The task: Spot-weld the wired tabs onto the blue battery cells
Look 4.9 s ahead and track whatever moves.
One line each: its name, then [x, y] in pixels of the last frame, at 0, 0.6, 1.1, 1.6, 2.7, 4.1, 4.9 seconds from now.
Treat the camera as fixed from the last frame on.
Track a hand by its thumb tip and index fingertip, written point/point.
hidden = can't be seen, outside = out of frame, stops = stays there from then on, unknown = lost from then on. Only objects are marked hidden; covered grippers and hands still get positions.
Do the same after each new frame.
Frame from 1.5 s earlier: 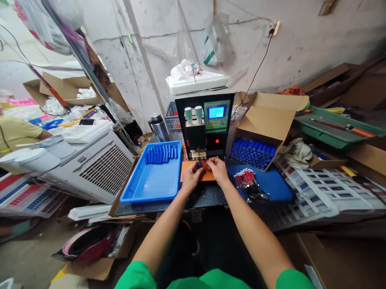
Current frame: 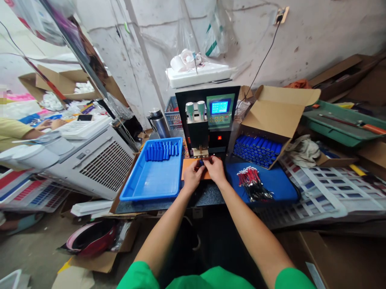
wire lead with metal tabs: [203, 160] [205, 163] [206, 169] [204, 171] [209, 163] [204, 161] [204, 162]
left hand: [204, 165]/[204, 161] [205, 166]/[205, 162] [199, 174]/[200, 173] [202, 172]/[203, 175] [205, 165]/[205, 165] stops
right hand: [204, 159]/[204, 161] [206, 164]/[208, 166] [207, 162]/[210, 167] [206, 168]/[207, 170] [211, 160]/[213, 163] [203, 159]/[205, 162] [203, 159]/[205, 163]

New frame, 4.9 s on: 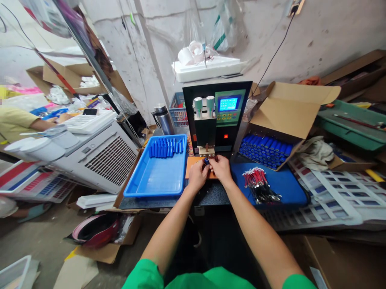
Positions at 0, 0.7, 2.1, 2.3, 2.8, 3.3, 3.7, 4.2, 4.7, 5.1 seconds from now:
wire lead with metal tabs: hidden hidden hidden hidden hidden hidden [253, 165] [250, 163] [218, 172] [213, 174]
left hand: [208, 164]/[209, 162] [209, 165]/[210, 163] [210, 163]/[208, 162] [210, 163]/[208, 162] [211, 163]/[209, 162] [210, 163]/[209, 162] [210, 163]/[209, 162] [214, 166]/[213, 163] [220, 179]/[220, 178] [217, 181]/[215, 178]
right hand: [208, 157]/[210, 161] [208, 161]/[209, 161] [255, 137]/[257, 135] [255, 139]/[257, 134] [254, 157]/[251, 158] [251, 168]/[248, 169] [254, 157]/[252, 160] [252, 151]/[251, 153] [223, 160]/[223, 163] [220, 165]/[219, 165]

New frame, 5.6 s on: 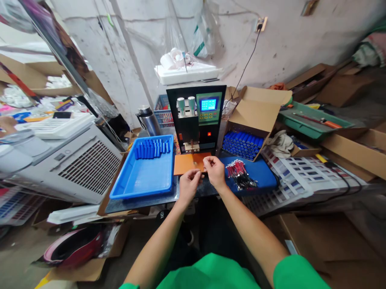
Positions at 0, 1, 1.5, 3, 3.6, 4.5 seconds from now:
wire lead with metal tabs: [200, 169] [200, 162] [201, 160] [196, 155] [195, 156] [198, 160]
blue battery cell: hidden hidden [155, 151] [192, 159] stops
left hand: [202, 171]/[201, 172] [160, 157]/[158, 150] [160, 157]/[159, 154] [196, 161]/[196, 157] [196, 160]/[196, 156] [195, 160]/[193, 155]
right hand: [205, 159]/[205, 160] [196, 162]/[197, 166] [197, 159]/[198, 164] [195, 153]/[195, 156] [195, 154]/[195, 156] [197, 158]/[200, 162]

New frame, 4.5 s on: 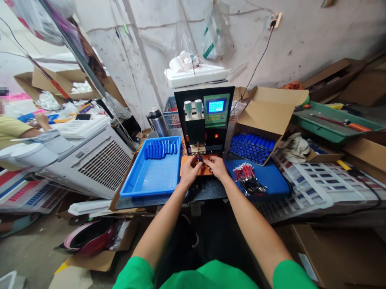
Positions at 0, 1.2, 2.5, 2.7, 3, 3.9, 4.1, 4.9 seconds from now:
left hand: [201, 162]/[200, 156] [200, 168]/[201, 165] [203, 161]/[202, 160] stops

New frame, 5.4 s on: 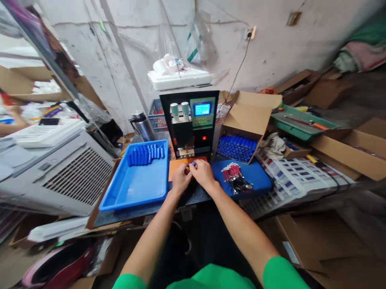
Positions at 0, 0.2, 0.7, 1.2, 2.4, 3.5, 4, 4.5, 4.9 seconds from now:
blue battery cell: [194, 165] [209, 154] [226, 135] hidden hidden hidden hidden hidden hidden
wire lead with metal tabs: hidden hidden hidden hidden [233, 158] [224, 154] [203, 168] [187, 177] [192, 168]
left hand: [193, 169]/[191, 167] [192, 168]/[190, 166] [191, 167]/[190, 167] [193, 167]/[192, 168] [193, 167]/[192, 167] [193, 167]/[192, 167] [200, 175]/[200, 176] [187, 175]/[186, 181] [158, 169]/[156, 163]
right hand: [191, 164]/[191, 165] [206, 152]/[205, 150] [227, 138]/[225, 138] [228, 145]/[226, 146] [231, 155]/[233, 156] [224, 146]/[228, 148] [203, 160]/[206, 162] [187, 175]/[189, 175] [188, 168]/[190, 170]

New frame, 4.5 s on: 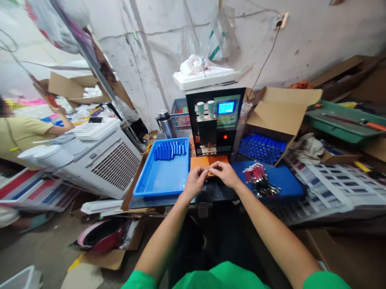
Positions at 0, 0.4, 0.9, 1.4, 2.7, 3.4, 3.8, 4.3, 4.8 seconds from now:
wire lead with metal tabs: [208, 172] [213, 163] [213, 161] [213, 162] [212, 160] [216, 159] [213, 157] stops
blue battery cell: hidden hidden hidden hidden [185, 161] [208, 160] stops
left hand: [209, 169]/[207, 175] [180, 162]/[178, 156] [171, 155]/[170, 149] [171, 153]/[171, 149] [191, 160]/[190, 157] [212, 162]/[212, 159] stops
right hand: [209, 169]/[210, 169] [209, 163]/[211, 166] [209, 161]/[212, 165] [210, 160]/[212, 165] [213, 159]/[214, 162] [216, 155]/[217, 158] [214, 155]/[215, 157] [211, 155]/[211, 157] [211, 155]/[211, 157]

